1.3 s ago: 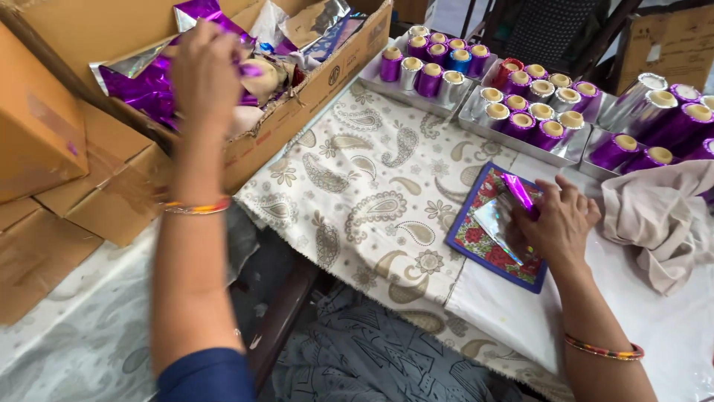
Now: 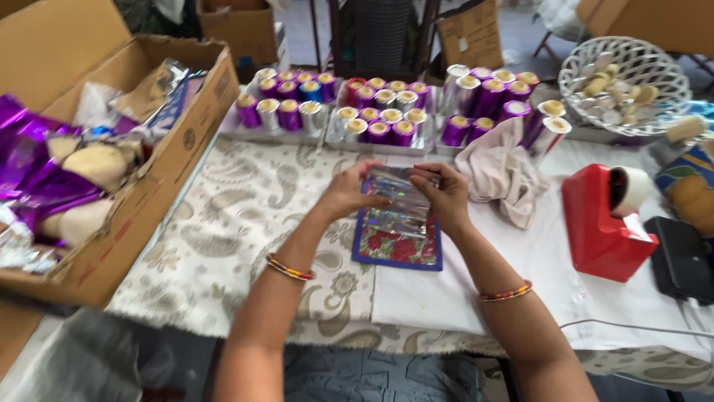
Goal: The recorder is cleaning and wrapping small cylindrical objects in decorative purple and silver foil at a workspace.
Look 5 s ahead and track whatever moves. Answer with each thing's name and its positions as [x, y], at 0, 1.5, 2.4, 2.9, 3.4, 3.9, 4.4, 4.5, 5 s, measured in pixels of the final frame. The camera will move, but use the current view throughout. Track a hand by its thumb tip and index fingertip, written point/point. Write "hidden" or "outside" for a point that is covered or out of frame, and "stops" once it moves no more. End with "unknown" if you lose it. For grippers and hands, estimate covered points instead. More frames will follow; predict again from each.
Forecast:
cream cylindrical object: hidden hidden hidden [436, 187] [462, 141] [396, 198] [396, 198] [396, 197] [393, 192]
purple and silver foil sheet: [398, 212] [388, 170] [406, 190] [407, 187] [415, 190] [377, 204] [377, 206] [376, 205] [372, 201]
bunch of purple and silver foil sheets: [396, 192] [380, 169] [370, 222] [371, 218] [374, 221] [315, 163] [96, 188] [99, 181] [93, 174]
left hand: [387, 200]/[381, 165] [362, 168]/[362, 172] [368, 195]/[370, 193] [363, 199]/[369, 194] [372, 200]/[376, 201] [294, 154]/[297, 150] [75, 194]/[73, 190] [90, 182]/[96, 190] [202, 140]/[199, 139]
right hand: [414, 178]/[415, 168] [424, 168]/[441, 161] [428, 176]/[429, 168] [431, 201]/[439, 172] [456, 154]/[474, 138] [395, 210]/[402, 182] [392, 211]/[402, 180] [392, 210]/[402, 181] [387, 205]/[401, 176]

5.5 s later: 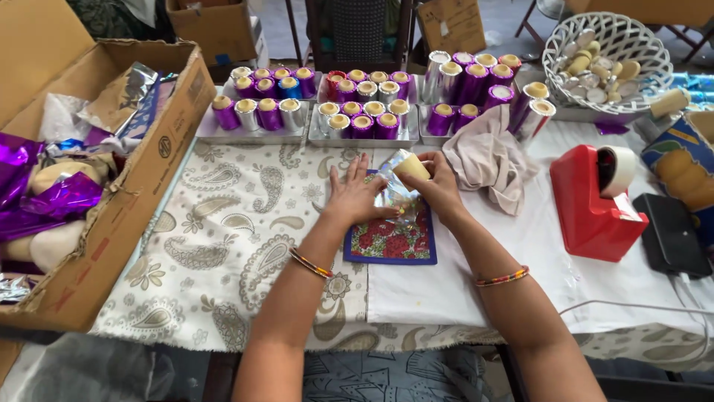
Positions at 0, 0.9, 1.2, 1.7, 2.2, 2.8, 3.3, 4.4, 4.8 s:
cream cylindrical object: [412, 170] [393, 183] [389, 183] [388, 183] [389, 185] [386, 192] [389, 185] [394, 177] [400, 185]
purple and silver foil sheet: [395, 186] [392, 208] [390, 208] [390, 207] [391, 205] [387, 205] [388, 178] [399, 204] [398, 207]
left hand: [398, 218]/[387, 181] [399, 220]/[380, 165] [395, 219]/[379, 155] [394, 189]/[388, 161] [395, 188]/[384, 157] [383, 184]/[389, 171] [373, 182]/[390, 171] [391, 222]/[380, 160] [391, 204]/[388, 176]
right hand: [402, 175]/[418, 159] [388, 197]/[395, 164] [384, 197]/[394, 159] [405, 182]/[412, 168] [405, 169]/[413, 153] [400, 187]/[400, 179] [374, 215]/[375, 210] [399, 172]/[404, 175] [405, 193]/[404, 164]

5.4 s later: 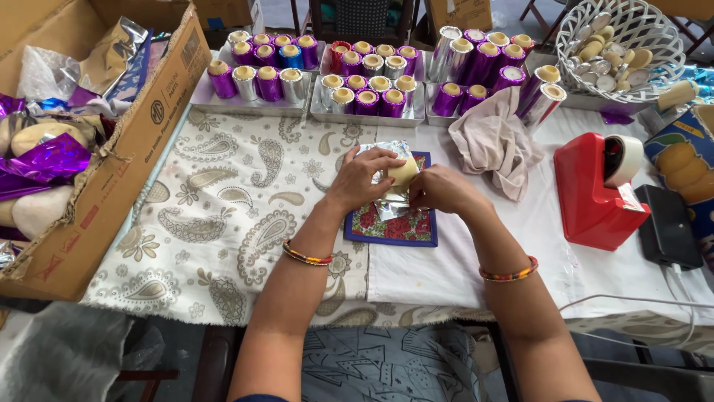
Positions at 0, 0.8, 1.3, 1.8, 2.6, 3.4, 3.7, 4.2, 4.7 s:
cream cylindrical object: [403, 170] [406, 187] [403, 189] [405, 185] [405, 182] [407, 177] [403, 179] stops
purple and silver foil sheet: [389, 188] [389, 173] [389, 173] [390, 176] [397, 182] [405, 182] [402, 183] stops
left hand: [393, 181]/[402, 163] [399, 196]/[401, 178] [396, 197]/[397, 173] [398, 198]/[399, 177] [405, 193]/[397, 172] [399, 193]/[401, 168] [399, 184]/[403, 166] [395, 168]/[398, 162] [393, 161]/[394, 161]
right hand: [414, 209]/[411, 204] [418, 213]/[423, 203] [419, 222]/[413, 211] [423, 219]/[419, 207] [429, 219]/[431, 201] [410, 202]/[408, 158] [407, 183]/[411, 168] [394, 197]/[401, 175] [395, 197]/[397, 170]

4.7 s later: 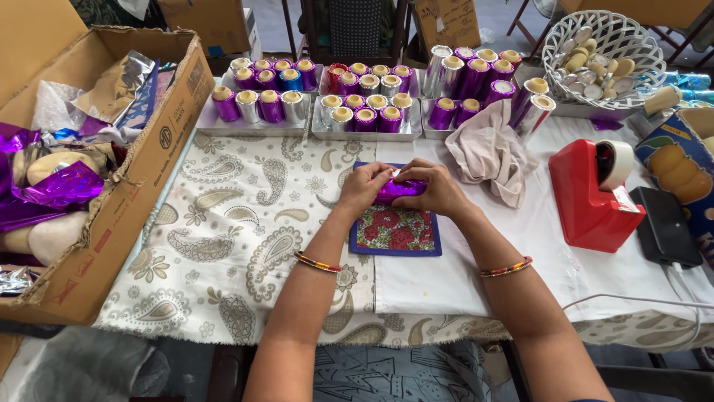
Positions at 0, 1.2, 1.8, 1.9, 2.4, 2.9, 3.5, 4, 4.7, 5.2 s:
cream cylindrical object: [398, 189] [394, 190] [395, 193] [397, 191] [393, 189] [392, 183] [395, 186] [398, 173] [377, 165] [377, 166]
purple and silver foil sheet: [398, 190] [394, 190] [395, 193] [397, 191] [393, 189] [392, 183] [395, 186] [398, 173] [377, 154] [378, 152]
left hand: [392, 171]/[393, 171] [389, 206]/[389, 177] [392, 209]/[389, 184] [392, 206]/[388, 185] [395, 193]/[385, 179] [389, 197]/[389, 172] [393, 203]/[387, 172] [395, 187]/[389, 163] [370, 160]/[363, 148] [370, 158]/[365, 150]
right hand: [395, 205]/[396, 180] [404, 173]/[394, 173] [401, 205]/[406, 186] [402, 203]/[406, 186] [398, 211]/[398, 178] [393, 195]/[396, 165] [400, 203]/[399, 169] [406, 193]/[398, 164] [389, 190]/[383, 164] [390, 184]/[384, 179]

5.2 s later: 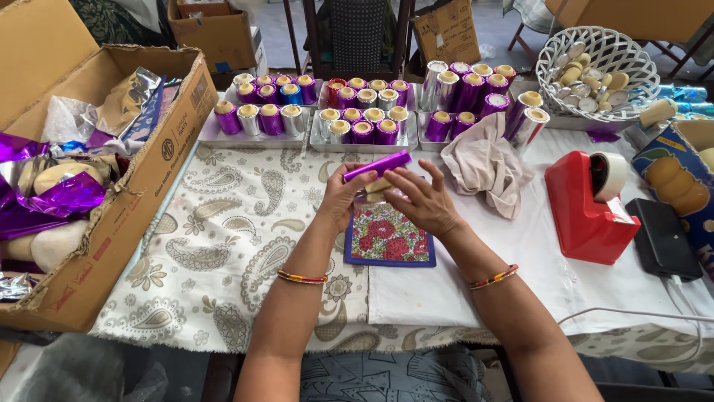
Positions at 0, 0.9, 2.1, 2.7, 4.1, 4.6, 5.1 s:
cream cylindrical object: [377, 181] [385, 200] [392, 203] [390, 197] [388, 202] stops
purple and silver foil sheet: [377, 168] [382, 200] [392, 203] stops
left hand: [369, 173]/[365, 166] [398, 214]/[391, 185] [393, 219]/[391, 176] [388, 214]/[388, 177] [388, 203]/[389, 188] stops
right hand: [390, 199]/[384, 194] [397, 204]/[398, 201] [403, 210]/[399, 189] [400, 190]/[401, 181] [394, 199]/[394, 186] [395, 197]/[393, 191] [396, 199]/[396, 194]

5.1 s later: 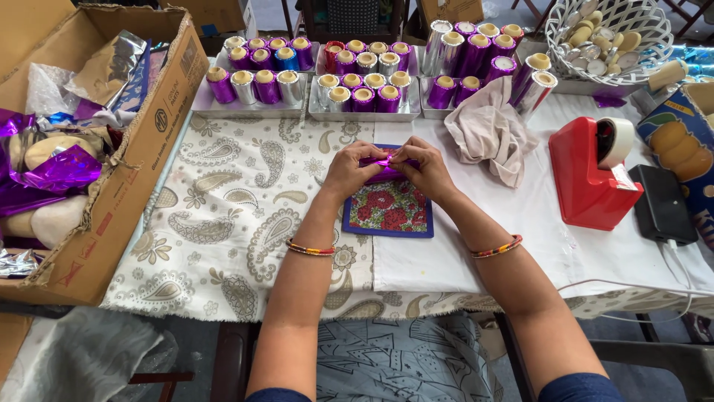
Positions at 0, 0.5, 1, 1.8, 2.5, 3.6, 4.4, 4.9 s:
left hand: [382, 166]/[384, 154] [385, 171]/[384, 157] [386, 169]/[384, 153] [393, 179]/[386, 154] [385, 167]/[385, 154] [383, 168]/[385, 153] [383, 166]/[384, 149] [385, 161]/[383, 152]

